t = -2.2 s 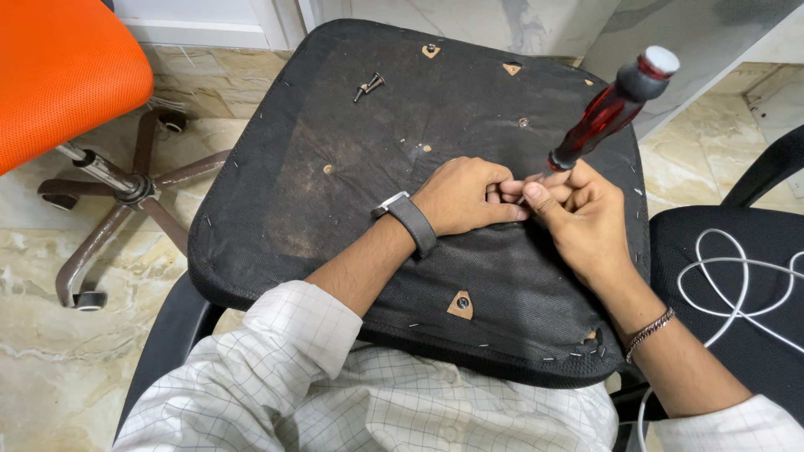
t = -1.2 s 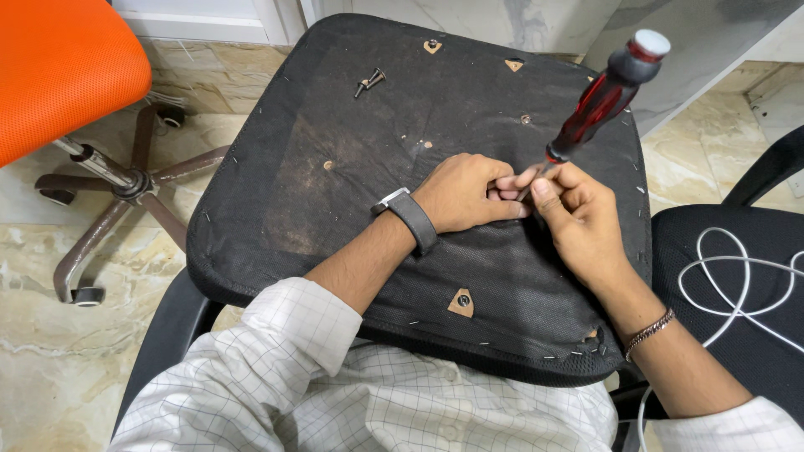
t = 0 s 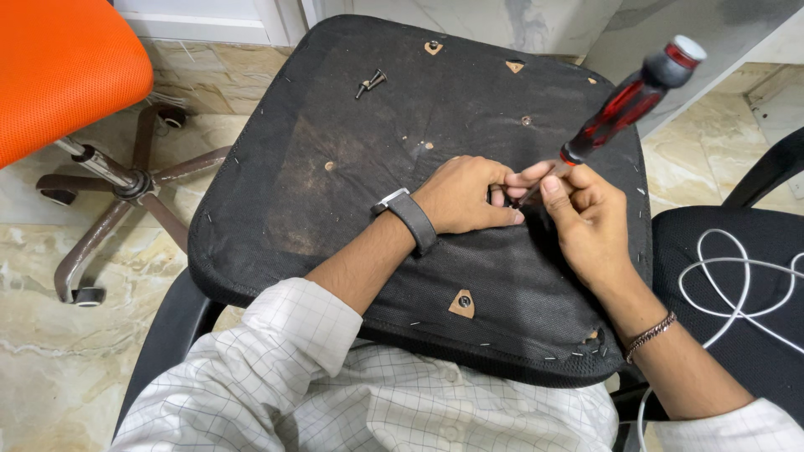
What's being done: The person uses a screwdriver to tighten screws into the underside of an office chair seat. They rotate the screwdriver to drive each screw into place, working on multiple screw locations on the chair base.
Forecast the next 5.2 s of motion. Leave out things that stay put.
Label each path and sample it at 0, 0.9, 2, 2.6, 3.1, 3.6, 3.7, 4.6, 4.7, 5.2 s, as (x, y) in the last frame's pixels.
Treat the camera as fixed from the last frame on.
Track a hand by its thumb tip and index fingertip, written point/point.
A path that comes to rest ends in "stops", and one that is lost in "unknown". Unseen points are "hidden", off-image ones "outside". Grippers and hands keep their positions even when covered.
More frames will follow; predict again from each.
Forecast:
red and black screwdriver: (598, 128) (591, 130) (595, 133) (586, 126) (578, 123) (600, 133) (598, 134) (598, 131) (599, 141) (607, 140)
right hand: (543, 179)/(527, 174) (537, 183)/(528, 179) (532, 187)/(536, 177) (538, 182)/(525, 183) (535, 184)/(531, 171) (534, 184)/(541, 171) (533, 185)/(540, 172) (534, 183)/(534, 191) (531, 186)/(527, 194) (533, 184)/(534, 178)

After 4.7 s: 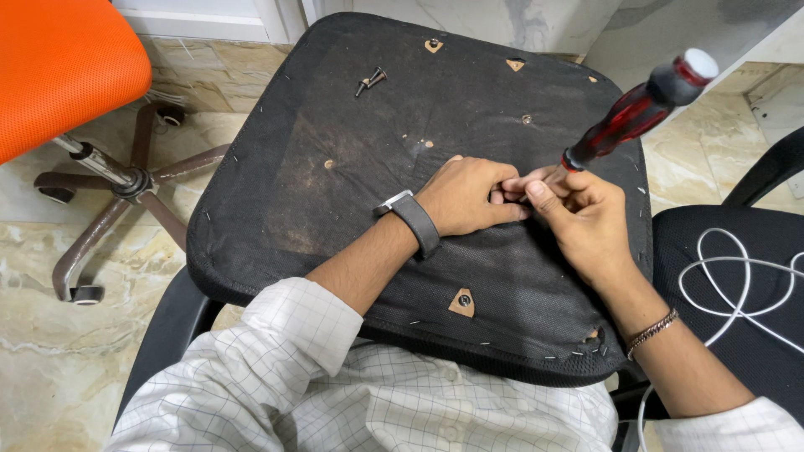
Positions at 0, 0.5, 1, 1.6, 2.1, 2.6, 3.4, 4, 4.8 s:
red and black screwdriver: (602, 138) (610, 138) (614, 133) (597, 122) (608, 133) (612, 137) (624, 134) (655, 166) (657, 143)
right hand: (533, 184)/(529, 192) (534, 182)/(535, 176) (540, 181)/(546, 175) (542, 180)/(545, 176) (543, 181)/(543, 176) (546, 175)/(546, 177) (548, 174)/(557, 168) (578, 161)/(588, 158) (590, 159)/(592, 160)

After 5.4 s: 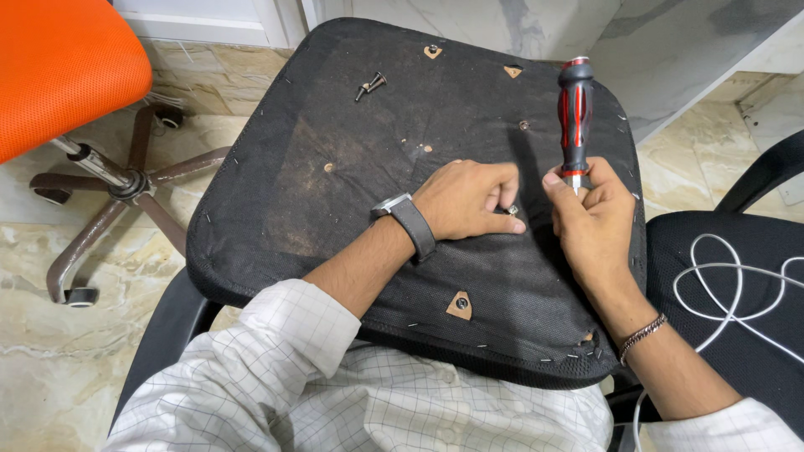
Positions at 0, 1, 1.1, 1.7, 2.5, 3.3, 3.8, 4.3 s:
red and black screwdriver: (574, 151) (638, 146) (631, 145) stops
left hand: (518, 229)/(498, 205) (517, 219)/(499, 203) (525, 213)/(509, 198) (519, 217)/(513, 200) (529, 216)/(508, 205) (525, 214)/(514, 203) (513, 223)/(503, 214) (532, 220)/(505, 212)
right hand: (549, 175)/(556, 180) (604, 158)/(581, 186) (601, 159)/(581, 183) (602, 158)/(583, 181) (597, 159)/(579, 183) (595, 158)/(580, 185) stops

